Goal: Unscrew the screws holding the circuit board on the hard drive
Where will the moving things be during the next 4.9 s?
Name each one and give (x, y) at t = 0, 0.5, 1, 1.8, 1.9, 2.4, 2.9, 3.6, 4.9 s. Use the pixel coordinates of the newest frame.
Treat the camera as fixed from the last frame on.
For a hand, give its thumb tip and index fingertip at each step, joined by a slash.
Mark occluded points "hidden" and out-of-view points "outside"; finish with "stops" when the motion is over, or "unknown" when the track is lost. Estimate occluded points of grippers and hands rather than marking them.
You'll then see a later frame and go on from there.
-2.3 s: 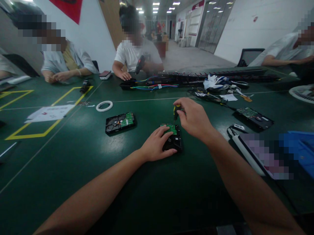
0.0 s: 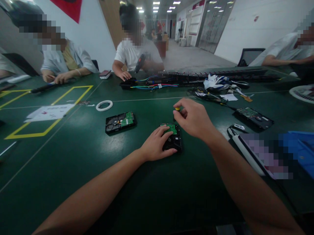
right hand: (176, 111)/(175, 110) (175, 110)/(176, 109) (172, 112)/(182, 113) (181, 109)/(173, 105) (181, 109)/(173, 104) (170, 113)/(179, 112) (180, 110)/(172, 106) (174, 112)/(178, 110) (176, 111)/(178, 109)

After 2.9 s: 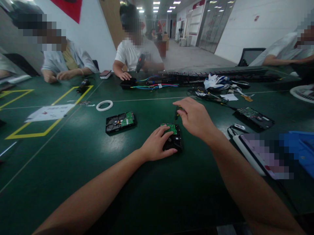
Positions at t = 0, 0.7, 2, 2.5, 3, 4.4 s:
right hand: (180, 110)/(172, 106) (174, 112)/(178, 110) (176, 110)/(178, 108) (178, 110)/(175, 108) (177, 107)/(174, 105) (174, 116)/(176, 102)

